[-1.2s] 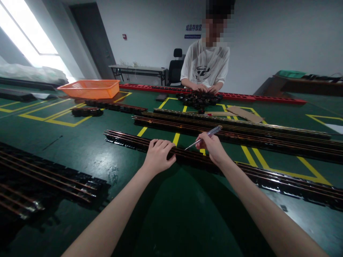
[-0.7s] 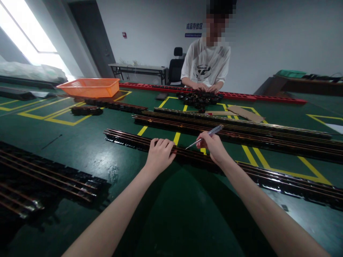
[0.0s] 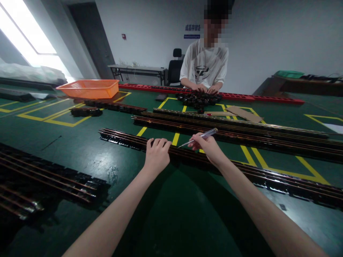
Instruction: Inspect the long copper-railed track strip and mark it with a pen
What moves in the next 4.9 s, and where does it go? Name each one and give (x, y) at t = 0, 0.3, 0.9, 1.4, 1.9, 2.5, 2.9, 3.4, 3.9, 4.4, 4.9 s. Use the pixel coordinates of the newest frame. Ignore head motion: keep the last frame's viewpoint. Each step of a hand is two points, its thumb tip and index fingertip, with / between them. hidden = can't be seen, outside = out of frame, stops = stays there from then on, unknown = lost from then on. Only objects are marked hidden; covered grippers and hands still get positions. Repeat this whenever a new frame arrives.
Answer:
long black copper-railed track strip: (225, 168) (224, 168) (221, 167) (220, 167) (220, 167) (220, 167) (220, 167) (220, 167) (219, 167) (214, 165) (210, 164)
left hand: (166, 149)/(171, 145) (166, 149)/(171, 145) (162, 149)/(170, 144) (162, 148)/(172, 145) (162, 149)/(173, 146) (161, 150)/(173, 146) (162, 151)/(174, 146) (174, 155)/(177, 147) (173, 151)/(174, 147) (168, 150)/(173, 146) (164, 149)/(170, 146)
right hand: (190, 135)/(191, 141) (192, 135)/(192, 141) (193, 136)/(193, 142) (197, 136)/(196, 141) (197, 136)/(196, 141) (200, 136)/(199, 141) (199, 136)/(198, 141) (199, 136)/(198, 141) (199, 135)/(198, 140) (193, 136)/(193, 142) (192, 135)/(192, 141)

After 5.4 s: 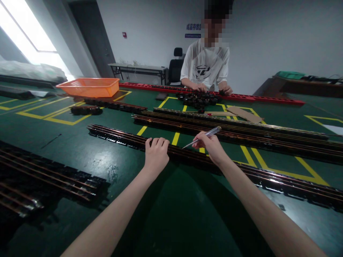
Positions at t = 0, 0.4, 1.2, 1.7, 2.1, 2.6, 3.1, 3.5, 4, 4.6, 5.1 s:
long black copper-railed track strip: (209, 163) (207, 163) (205, 162) (205, 162) (204, 162) (205, 162) (205, 162) (203, 162) (199, 160) stops
left hand: (163, 148)/(169, 145) (161, 148)/(168, 144) (159, 147)/(169, 145) (160, 148)/(169, 144) (159, 148)/(169, 145) (169, 153)/(174, 146) (172, 150)/(173, 147) (169, 150)/(174, 146) (164, 148)/(170, 145) stops

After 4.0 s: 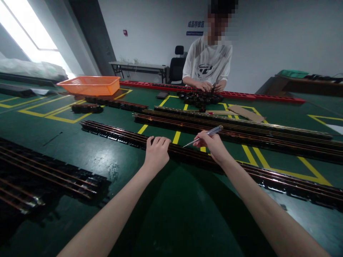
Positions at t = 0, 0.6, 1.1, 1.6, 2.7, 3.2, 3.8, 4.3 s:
long black copper-railed track strip: (200, 159) (197, 159) (199, 159) (199, 159) (195, 158) (194, 157) (191, 156) (189, 156)
left hand: (165, 147)/(171, 144) (163, 147)/(170, 143) (163, 147)/(172, 145) (170, 152)/(175, 145) (171, 148)/(174, 144) (167, 147)/(173, 143) (164, 146)/(171, 142) (163, 146)/(171, 142)

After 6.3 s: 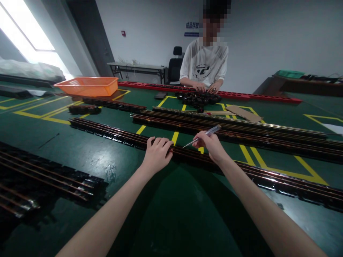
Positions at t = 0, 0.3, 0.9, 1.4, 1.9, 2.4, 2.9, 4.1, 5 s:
long black copper-railed track strip: (186, 156) (184, 155) (184, 155) (181, 154) (180, 153) (180, 153) (179, 153) (180, 153) (183, 153)
slim silver pen: (202, 136) (200, 137) (201, 137) (207, 139) (212, 142) stops
left hand: (170, 149)/(173, 145) (167, 148)/(172, 144) (167, 148)/(172, 144) (166, 149)/(172, 145) (171, 152)/(177, 144) (179, 155)/(178, 145) (179, 154)/(177, 146) (178, 154)/(175, 145) (180, 144)/(180, 147)
right hand: (196, 135)/(195, 140) (194, 135)/(194, 140) (194, 134)/(194, 139) (199, 135)/(199, 142) (205, 137)/(204, 144) stops

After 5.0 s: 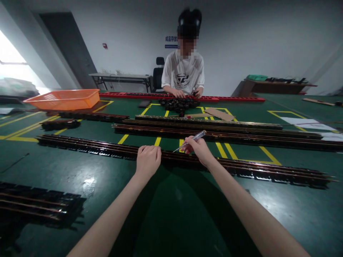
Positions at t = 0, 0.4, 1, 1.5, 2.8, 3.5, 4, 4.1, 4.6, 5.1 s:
slim silver pen: (189, 142) (192, 142) (198, 142) (200, 141) (202, 142) (203, 143) (206, 146) (207, 145) (207, 145) (210, 145)
left hand: (160, 148)/(162, 151) (161, 146)/(162, 154) (162, 146)/(163, 153) (162, 146)/(163, 154) (167, 148)/(166, 153) (175, 151)/(174, 154) stops
right hand: (183, 138)/(183, 145) (186, 138)/(187, 145) (191, 138)/(192, 145) (195, 140)/(195, 144) (198, 139)/(197, 144) (198, 141)/(198, 147) (199, 143)/(199, 149) (199, 143)/(200, 149) (201, 142)/(201, 148) (204, 143)/(204, 148)

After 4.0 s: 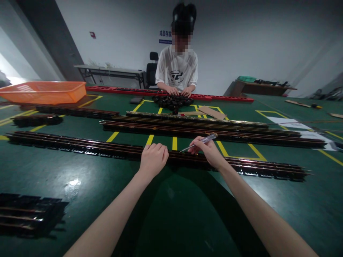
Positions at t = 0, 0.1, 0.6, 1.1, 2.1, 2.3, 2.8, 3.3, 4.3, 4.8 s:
slim silver pen: (198, 143) (199, 143) (200, 142) (202, 142) (209, 142) (210, 142) (214, 142) (210, 142) (211, 142) (207, 141)
right hand: (191, 140)/(192, 146) (192, 140)/(192, 146) (194, 139)/(194, 145) (197, 140)/(197, 145) (204, 139)/(204, 144) (206, 139)/(204, 144) (210, 138)/(207, 144) (207, 139)/(205, 144) (207, 138)/(206, 144) (201, 139)/(201, 145)

